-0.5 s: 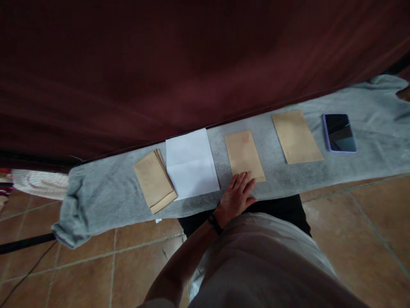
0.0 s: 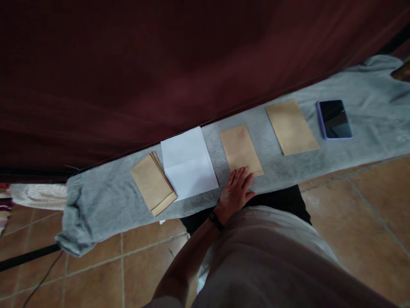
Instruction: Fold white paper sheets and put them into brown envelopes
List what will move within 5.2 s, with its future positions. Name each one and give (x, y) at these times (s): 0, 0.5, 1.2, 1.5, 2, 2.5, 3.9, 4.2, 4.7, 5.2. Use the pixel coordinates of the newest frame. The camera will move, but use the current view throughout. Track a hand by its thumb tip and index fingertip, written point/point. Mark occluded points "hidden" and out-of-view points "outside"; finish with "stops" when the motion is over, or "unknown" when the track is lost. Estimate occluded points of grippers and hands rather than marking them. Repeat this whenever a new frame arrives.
brown envelope: (241, 152) (241, 152) (241, 152) (241, 152) (241, 152) (241, 152) (241, 152) (241, 152) (240, 151) (245, 140)
left hand: (256, 195)/(254, 175) (257, 195)/(252, 174) (251, 198)/(241, 176) (260, 196)/(251, 174) (256, 191)/(249, 171) (250, 160)/(245, 146) (247, 191)/(245, 172) (243, 191)/(238, 174) (234, 176)/(227, 166) (247, 170)/(248, 164)

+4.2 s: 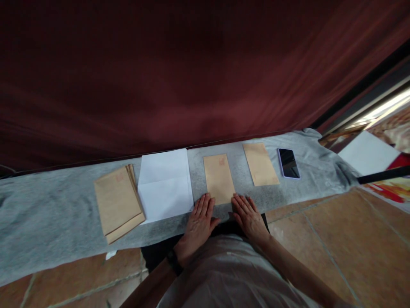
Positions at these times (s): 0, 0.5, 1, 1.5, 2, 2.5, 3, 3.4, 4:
brown envelope: (219, 179) (219, 178) (225, 169) (222, 178) (245, 166) (266, 164) (263, 163) stops
left hand: (218, 218)/(215, 200) (211, 202)/(205, 191) (223, 196)/(225, 191) (229, 198)/(226, 202) (229, 197)/(228, 201) (225, 203)/(224, 205) (224, 204)/(224, 206) (224, 206)/(224, 206) (224, 208)/(225, 208)
right hand: (235, 214)/(231, 199) (227, 215)/(222, 200) (238, 196)/(232, 189) (235, 197)/(233, 198) (256, 188)/(257, 194) (272, 180)/(276, 186) (270, 180)/(275, 186) (270, 181)/(273, 185) (269, 181)/(272, 184)

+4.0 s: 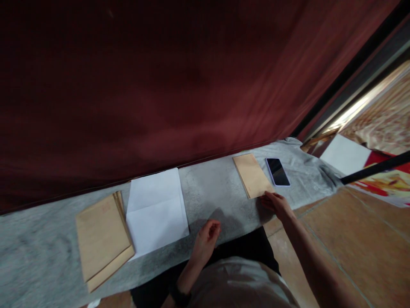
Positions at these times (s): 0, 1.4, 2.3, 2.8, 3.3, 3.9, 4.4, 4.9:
white paper sheet: (156, 210) (156, 209) (191, 216) (215, 209) (217, 207) stops
left hand: (220, 228)/(221, 227) (185, 240)/(169, 225) (209, 245)/(214, 235) (201, 220)/(199, 208) (198, 206)/(196, 201) (210, 215)/(207, 199) (220, 249)/(218, 223) (197, 246)/(211, 238)
right hand: (263, 192)/(265, 195) (264, 195)/(264, 200) (239, 204)/(235, 207) (235, 205)/(234, 203) (232, 193)/(233, 196) (237, 209)/(235, 195) (237, 223)/(233, 208) (253, 229)/(239, 222)

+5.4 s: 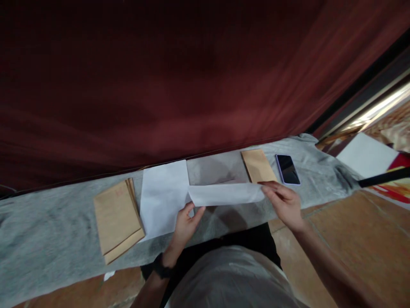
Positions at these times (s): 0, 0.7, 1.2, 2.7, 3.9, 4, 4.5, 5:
white paper sheet: (227, 193) (222, 192) (221, 197) (220, 195) (220, 195) (220, 195) (222, 199) (223, 203)
left hand: (204, 207)/(204, 207) (199, 197)/(199, 200) (200, 199)/(200, 203) (222, 187)/(215, 175) (245, 199)/(244, 186) (238, 206)/(236, 191) (204, 234)/(211, 223) (202, 232)/(210, 230)
right hand: (262, 189)/(257, 188) (245, 188)/(244, 172) (250, 228)/(238, 213) (251, 222)/(238, 213) (248, 224)/(238, 214) (248, 225)/(238, 214) (251, 223)/(241, 216) (251, 224)/(243, 218)

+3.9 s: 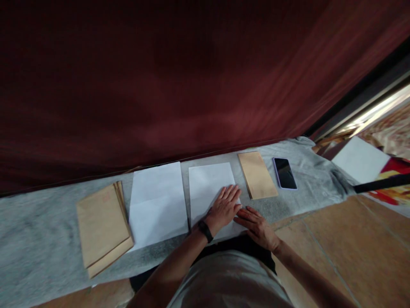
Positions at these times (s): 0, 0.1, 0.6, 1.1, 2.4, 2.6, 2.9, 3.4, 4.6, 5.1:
white paper sheet: (215, 199) (215, 199) (218, 204) (219, 209) (215, 191) stops
left hand: (241, 205)/(241, 190) (234, 212)/(233, 196) (198, 242)/(206, 230) (196, 240)/(205, 238) (194, 194)/(192, 196) (193, 192)/(190, 194) (193, 191)/(190, 192) (194, 190)/(190, 192) (212, 200)/(211, 187) (213, 190)/(209, 179)
right hand: (245, 231)/(234, 220) (245, 231)/(234, 220) (247, 231)/(237, 222) (247, 232)/(239, 225) (233, 187)/(237, 185) (232, 184)/(236, 178) (232, 185)/(234, 177) (217, 198)/(217, 183) (215, 189)/(213, 179) (220, 187)/(219, 176)

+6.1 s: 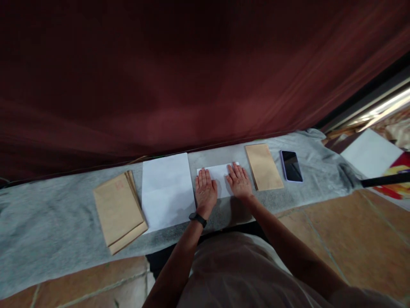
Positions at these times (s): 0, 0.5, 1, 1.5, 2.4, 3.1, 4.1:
left hand: (214, 182)/(207, 170) (219, 184)/(212, 173) (218, 192)/(210, 180) (221, 202)/(213, 188) (225, 180)/(219, 169) (209, 174)/(209, 166) (212, 202)/(211, 200)
right hand: (228, 177)/(230, 166) (228, 177)/(230, 165) (229, 177)/(230, 166) (225, 183)/(225, 170) (231, 191)/(233, 178) (231, 191)/(233, 178) (238, 200)/(232, 188)

